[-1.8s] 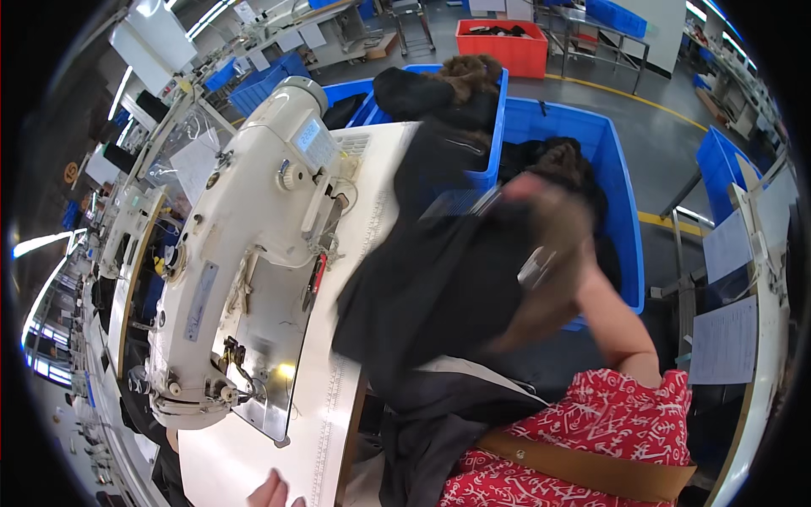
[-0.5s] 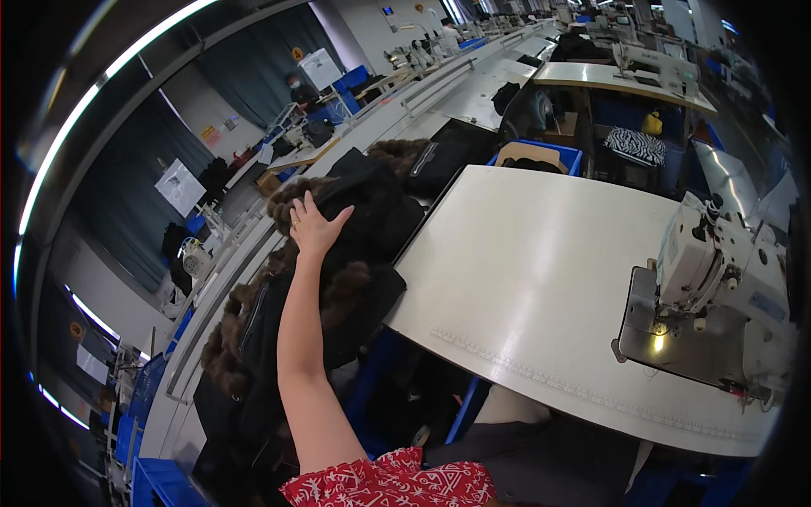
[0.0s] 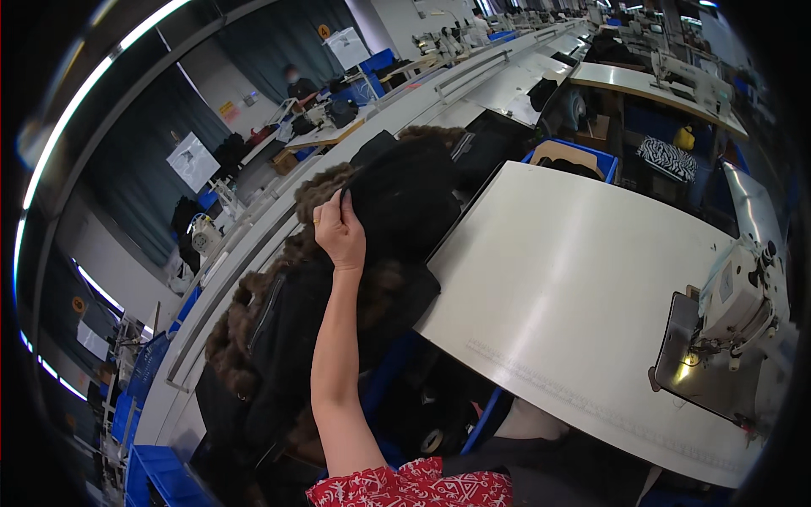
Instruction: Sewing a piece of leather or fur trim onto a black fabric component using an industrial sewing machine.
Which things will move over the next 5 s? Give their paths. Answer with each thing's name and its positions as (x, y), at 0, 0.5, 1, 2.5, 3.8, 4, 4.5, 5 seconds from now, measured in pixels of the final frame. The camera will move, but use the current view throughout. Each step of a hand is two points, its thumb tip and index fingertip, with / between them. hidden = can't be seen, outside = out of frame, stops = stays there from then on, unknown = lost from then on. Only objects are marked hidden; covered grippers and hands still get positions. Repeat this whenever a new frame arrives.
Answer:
black zippered bag with brown fur trim: (383, 200) (614, 322) (621, 350) (612, 375) (613, 398) (612, 402) (612, 407) (653, 406)
left hand: (349, 196)/(346, 191) (636, 351)/(650, 341) (591, 457)/(617, 394) (571, 469)/(589, 459) (585, 408)/(596, 385) (585, 411)/(599, 381) (582, 411)/(597, 391) (584, 484)/(597, 479)
right hand: outside/(650, 506) (599, 390)/(615, 354) (610, 392)/(596, 380) (629, 411)/(636, 403) (641, 425)/(647, 419) (625, 426)/(641, 426) (606, 444)/(633, 444) outside/(617, 506)

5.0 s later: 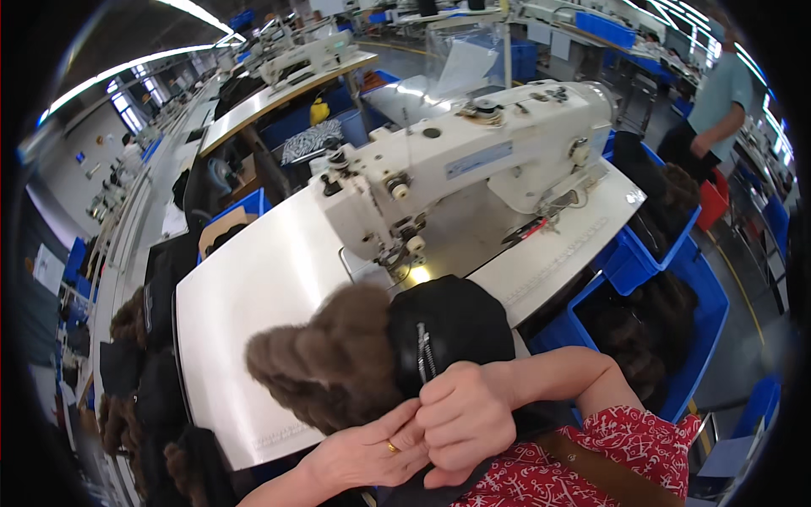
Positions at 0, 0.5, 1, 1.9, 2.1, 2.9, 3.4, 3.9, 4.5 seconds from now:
black zippered bag with brown fur trim: (387, 352) (413, 369) (386, 365) (380, 367) (368, 363) (381, 360) (367, 387) (299, 337) (332, 348)
left hand: (420, 446)/(427, 432) (406, 431)/(391, 432) (398, 406)/(374, 409) (383, 388)/(392, 362) (416, 389)/(425, 369) (371, 364)/(370, 321) (400, 422)/(399, 419) (312, 379)/(312, 350) (316, 358)/(308, 336)
right hand: (429, 472)/(452, 441) (409, 426)/(447, 409) (433, 402)/(449, 378) (425, 389)/(453, 365) (391, 421)/(411, 400) (431, 325)/(425, 287) (406, 348)/(392, 333) (352, 399)/(329, 352) (336, 494)/(322, 495)

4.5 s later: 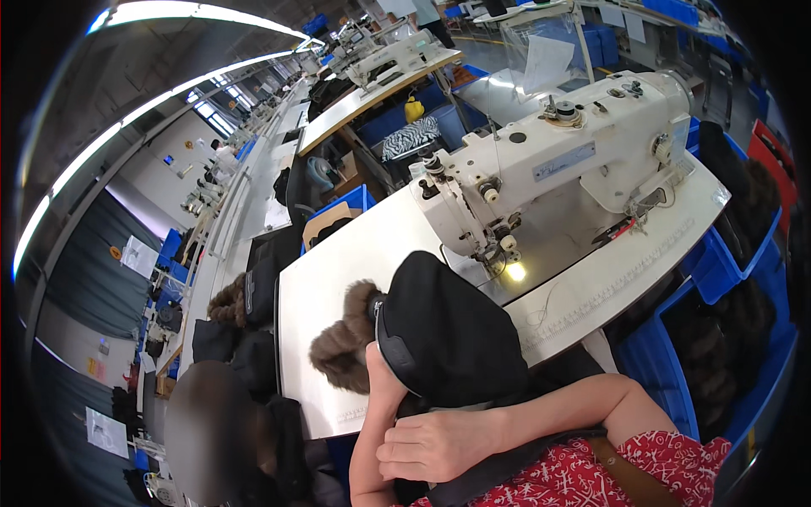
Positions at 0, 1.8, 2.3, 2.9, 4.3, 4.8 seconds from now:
black zippered bag with brown fur trim: (424, 336) (401, 398) (391, 415) (387, 419) (404, 395) (418, 378)
left hand: (409, 344)/(404, 324) (442, 370)/(439, 353) (413, 381)/(404, 367) (424, 378)/(409, 353) (437, 405)/(443, 384) (463, 407)/(475, 392)
right hand: (401, 465)/(388, 464) (450, 452)/(441, 442) (442, 479)/(446, 467) (439, 383)/(419, 366) (499, 414)/(487, 413) (478, 433)/(445, 405)

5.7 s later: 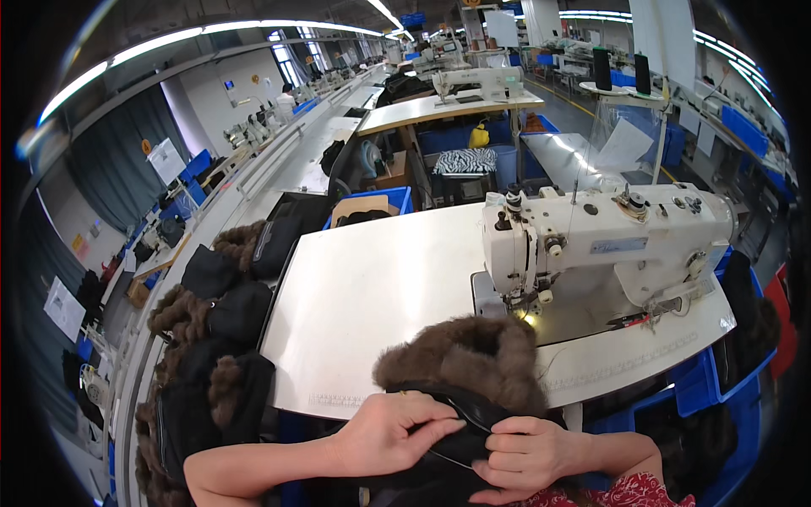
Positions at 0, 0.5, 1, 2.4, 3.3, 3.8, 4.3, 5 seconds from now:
black zippered bag with brown fur trim: (459, 395) (449, 361) (448, 364) (465, 373) (459, 365) (457, 352) stops
left hand: (458, 431)/(459, 422) (448, 415)/(449, 398) (462, 428)/(462, 386) (431, 448)/(432, 432) (425, 430)/(440, 423) (441, 425)/(429, 422) (429, 414)/(431, 408) (428, 418)/(423, 399)
right hand: (477, 482)/(481, 463) (470, 419)/(461, 382) (475, 419)/(486, 408) (486, 384)/(499, 405) (479, 424)/(485, 423) (470, 417)/(482, 412) (464, 418)/(469, 403) (458, 414)/(465, 409)

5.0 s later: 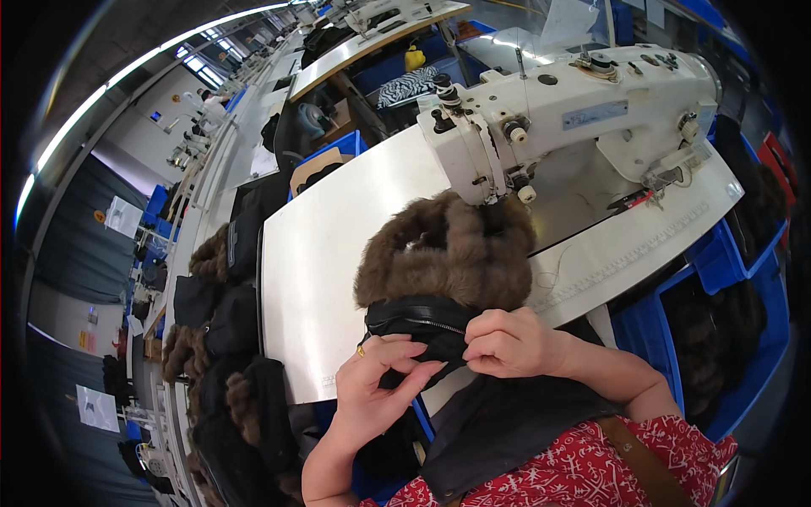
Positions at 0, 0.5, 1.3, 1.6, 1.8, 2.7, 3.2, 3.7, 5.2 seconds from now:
black zippered bag with brown fur trim: (437, 289) (436, 284) (429, 285) (427, 288) (426, 290) (415, 295) (400, 311) (397, 311) (401, 305)
left hand: (435, 372)/(421, 355) (423, 363)/(419, 347) (429, 363)/(415, 354) (409, 365)/(409, 352) (390, 359)/(391, 354) (415, 374)/(410, 369) (423, 383)/(413, 367) (430, 391)/(413, 384) (433, 374)/(427, 366)
right hand: (469, 356)/(471, 351) (465, 349)/(458, 331) (450, 347)/(445, 327) (444, 349)/(423, 332) (434, 346)/(426, 338) (440, 378)/(434, 365) (441, 364)/(442, 357) (448, 379)/(441, 373) (449, 367)/(446, 356)

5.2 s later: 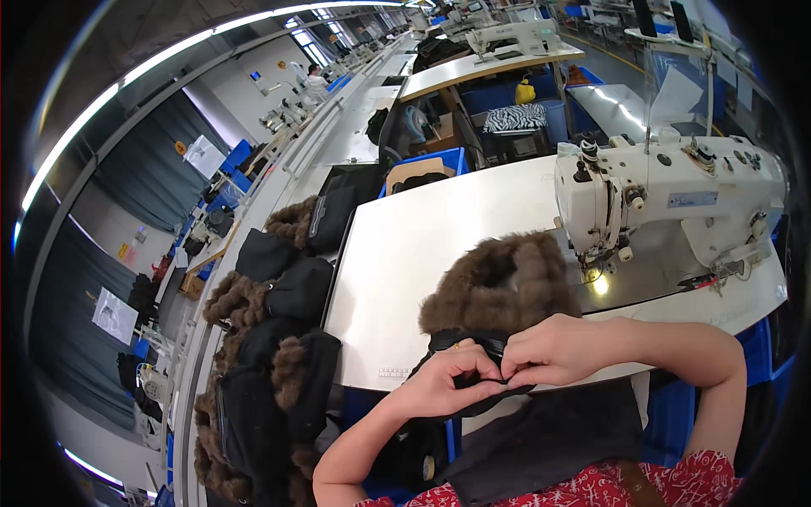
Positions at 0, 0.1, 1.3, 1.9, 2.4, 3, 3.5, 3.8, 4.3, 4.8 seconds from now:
black zippered bag with brown fur trim: (492, 319) (490, 319) (477, 308) (458, 308) (498, 259) (498, 268) (499, 268) (498, 265) (502, 262) (503, 258)
left hand: (499, 389)/(496, 381) (502, 390)/(498, 381) (480, 368)/(484, 360) (485, 373)/(485, 363) (547, 332)/(554, 318) (557, 334)/(560, 311) (557, 332)/(563, 315) (556, 331)/(562, 314) (561, 334)/(564, 312) (565, 314)/(570, 300)
right hand: (518, 386)/(517, 376) (519, 387)/(516, 378) (522, 364)/(519, 354) (519, 354)/(514, 348) (573, 317)/(563, 312) (592, 308)/(586, 299) (601, 302)/(590, 297) (603, 284)/(598, 284) (585, 322)/(572, 302) (583, 305)/(574, 287)

